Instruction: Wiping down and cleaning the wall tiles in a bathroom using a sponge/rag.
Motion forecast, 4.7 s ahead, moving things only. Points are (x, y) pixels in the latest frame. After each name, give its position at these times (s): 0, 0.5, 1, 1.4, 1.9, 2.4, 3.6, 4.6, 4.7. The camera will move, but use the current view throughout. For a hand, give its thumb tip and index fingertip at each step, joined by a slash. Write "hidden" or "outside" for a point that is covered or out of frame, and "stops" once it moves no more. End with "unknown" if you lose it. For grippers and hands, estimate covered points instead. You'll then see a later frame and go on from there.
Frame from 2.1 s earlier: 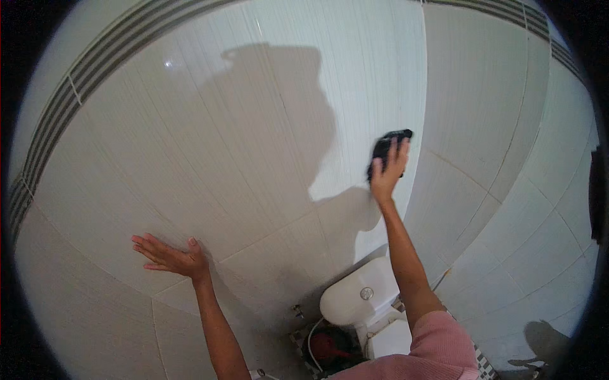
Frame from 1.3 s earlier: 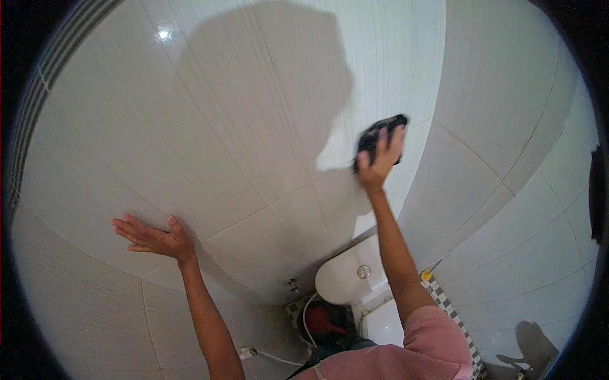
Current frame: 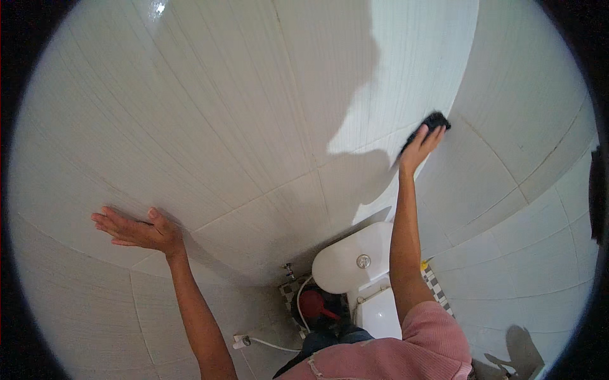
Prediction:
black cleaning cloth: (426, 132) (344, 225) (362, 173) (290, 221) (386, 160) (403, 91) outside (338, 87) (274, 139)
right hand: (421, 129)/(438, 125) (355, 218)/(353, 221) (368, 173)/(377, 170) (273, 227)/(296, 212) (380, 155)/(399, 152) (375, 101)/(397, 78) (342, 2)/outside (311, 96)/(337, 69) (255, 158)/(259, 131)

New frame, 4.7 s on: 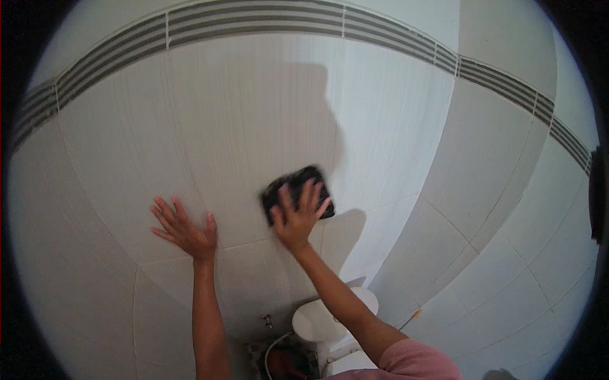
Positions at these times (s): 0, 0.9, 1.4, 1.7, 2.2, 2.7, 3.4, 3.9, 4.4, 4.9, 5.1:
black cleaning cloth: (298, 197) (256, 208) (281, 161) (181, 231) (331, 244) (229, 299) (173, 249) (214, 301) (229, 252) (242, 298) (286, 273)
right hand: (280, 208)/(290, 188) (241, 228)/(238, 209) (253, 167)/(264, 143) (174, 244)/(163, 228) (322, 244)/(341, 236) (248, 292)/(242, 295) (174, 264)/(152, 255) (219, 314)/(205, 307) (231, 271)/(211, 264) (248, 311)/(229, 306) (291, 287)/(272, 281)

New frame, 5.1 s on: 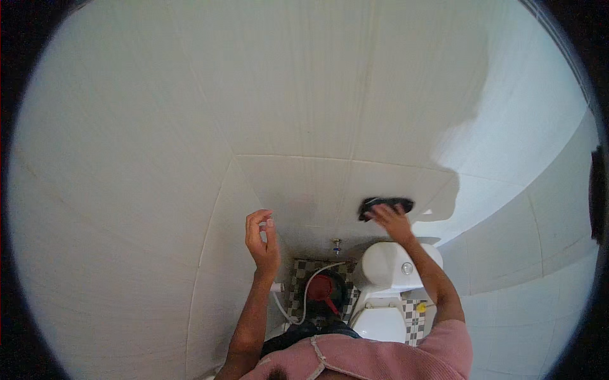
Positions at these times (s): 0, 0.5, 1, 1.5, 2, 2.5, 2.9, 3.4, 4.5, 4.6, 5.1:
black cleaning cloth: (384, 208) (410, 227) (365, 215) (461, 214) (394, 154) (536, 137) (322, 53) (402, 130) (481, 125) (488, 131) (409, 22)
left hand: (267, 220)/(270, 214) (272, 216)/(277, 210) (294, 210)/(299, 202) (290, 207)/(295, 200) (341, 170)/(325, 140) (330, 169)/(299, 132) (312, 171)/(277, 138) (246, 183)/(243, 166) (242, 196)/(240, 222) (251, 190)/(243, 217) (332, 149)/(307, 170)
right hand: (383, 223)/(369, 212) (412, 220)/(419, 227) (388, 211)/(376, 202) (471, 214)/(470, 215) (371, 164)/(383, 145) (531, 117)/(547, 123) (289, 88)/(287, 47) (367, 136)/(383, 113) (459, 109)/(484, 103) (481, 109)/(503, 114) (375, 43)/(380, 1)

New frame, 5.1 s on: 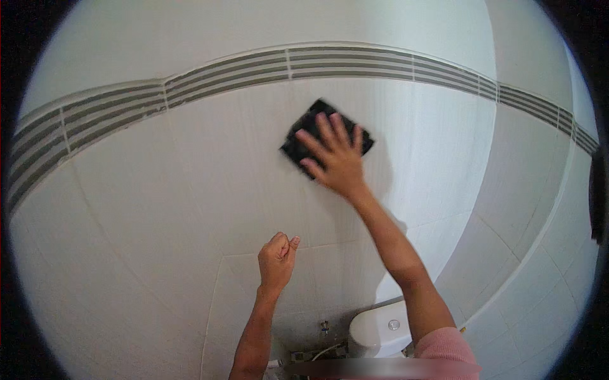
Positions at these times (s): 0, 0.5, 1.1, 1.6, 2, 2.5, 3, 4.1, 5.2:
black cleaning cloth: (326, 139) (464, 165) (436, 202) (406, 238) (422, 225) (418, 258) (434, 233) (399, 258) (400, 209)
left hand: (294, 238)/(279, 255) (304, 243)/(300, 231) (320, 243)/(308, 206) (317, 242)/(307, 206) (313, 250)/(305, 209) stops
right hand: (308, 160)/(306, 131) (456, 151)/(470, 148) (418, 214)/(428, 197) (393, 237)/(410, 229) (404, 237)/(416, 221) (412, 255)/(425, 256) (419, 239)/(435, 229) (402, 251)/(407, 259) (384, 219)/(398, 204)

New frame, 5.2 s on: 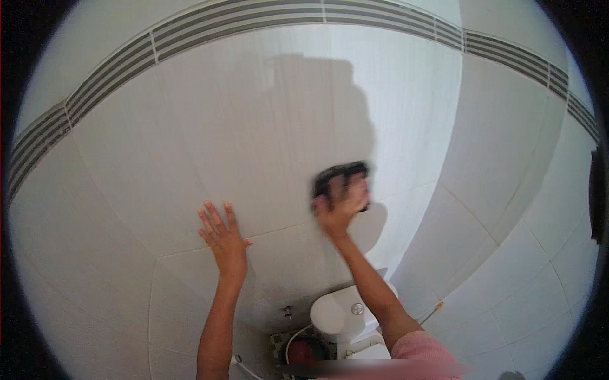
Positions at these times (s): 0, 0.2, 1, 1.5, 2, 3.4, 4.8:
black cleaning cloth: (341, 187) (331, 219) (338, 199) (369, 90) (427, 73) (235, 129) (201, 210)
right hand: (323, 200)/(337, 182) (319, 234)/(319, 217) (322, 216)/(325, 195) (343, 102)/(362, 75) (409, 78)/(427, 58) (212, 139)/(221, 107) (194, 225)/(185, 207)

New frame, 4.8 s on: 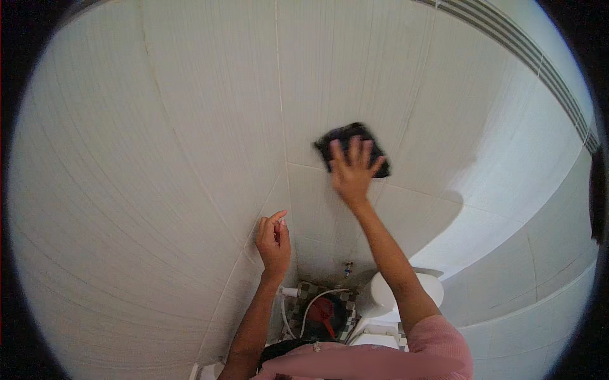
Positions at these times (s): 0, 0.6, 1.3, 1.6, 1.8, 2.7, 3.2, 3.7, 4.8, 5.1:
black cleaning cloth: (352, 152) (346, 220) (400, 251) (340, 250) (387, 258) (415, 203) (456, 238) (510, 196) (461, 231) (428, 194)
left hand: (283, 222)/(284, 212) (308, 220)/(311, 211) (308, 212)/(307, 203) (308, 211)/(308, 202) (306, 213)/(307, 204) (345, 192)/(340, 161) (350, 193)/(340, 162) (351, 195)/(332, 160) stops
right hand: (335, 163)/(338, 143) (349, 230)/(335, 221) (407, 250)/(407, 254) (358, 254)/(346, 254) (404, 256)/(396, 253) (394, 211)/(407, 197) (456, 231)/(461, 239) (500, 189)/(517, 190) (463, 224)/(467, 233) (412, 198)/(430, 186)

